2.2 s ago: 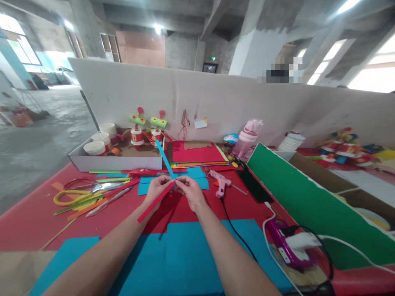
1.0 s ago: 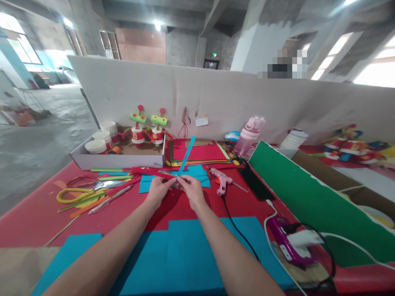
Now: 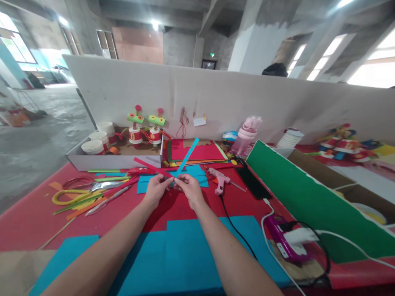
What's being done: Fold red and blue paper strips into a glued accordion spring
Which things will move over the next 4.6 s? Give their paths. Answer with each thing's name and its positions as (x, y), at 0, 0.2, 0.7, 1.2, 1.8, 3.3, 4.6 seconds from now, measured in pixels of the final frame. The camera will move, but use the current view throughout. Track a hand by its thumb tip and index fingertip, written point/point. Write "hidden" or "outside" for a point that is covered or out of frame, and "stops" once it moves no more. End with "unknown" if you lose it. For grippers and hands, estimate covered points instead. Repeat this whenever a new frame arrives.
right hand: (175, 178)/(177, 178) (175, 178)/(177, 180) (176, 178)/(179, 179) (177, 178)/(179, 180) (175, 177)/(175, 177) (178, 175)/(180, 177) (183, 172)/(183, 178)

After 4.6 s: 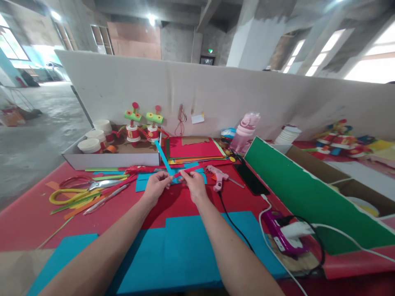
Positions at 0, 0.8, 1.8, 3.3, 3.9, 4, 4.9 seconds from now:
red and blue folded paper strips: (173, 177) (177, 182) (182, 206) (173, 177) stops
left hand: (175, 176)/(171, 180) (178, 182)/(174, 185) (183, 209)/(179, 209) (171, 173)/(169, 180) stops
right hand: (181, 169)/(182, 176) (197, 161)/(190, 167) (196, 162)/(195, 164) (173, 175)/(173, 176) (174, 175)/(174, 174) (174, 175)/(174, 173) (173, 175)/(173, 179)

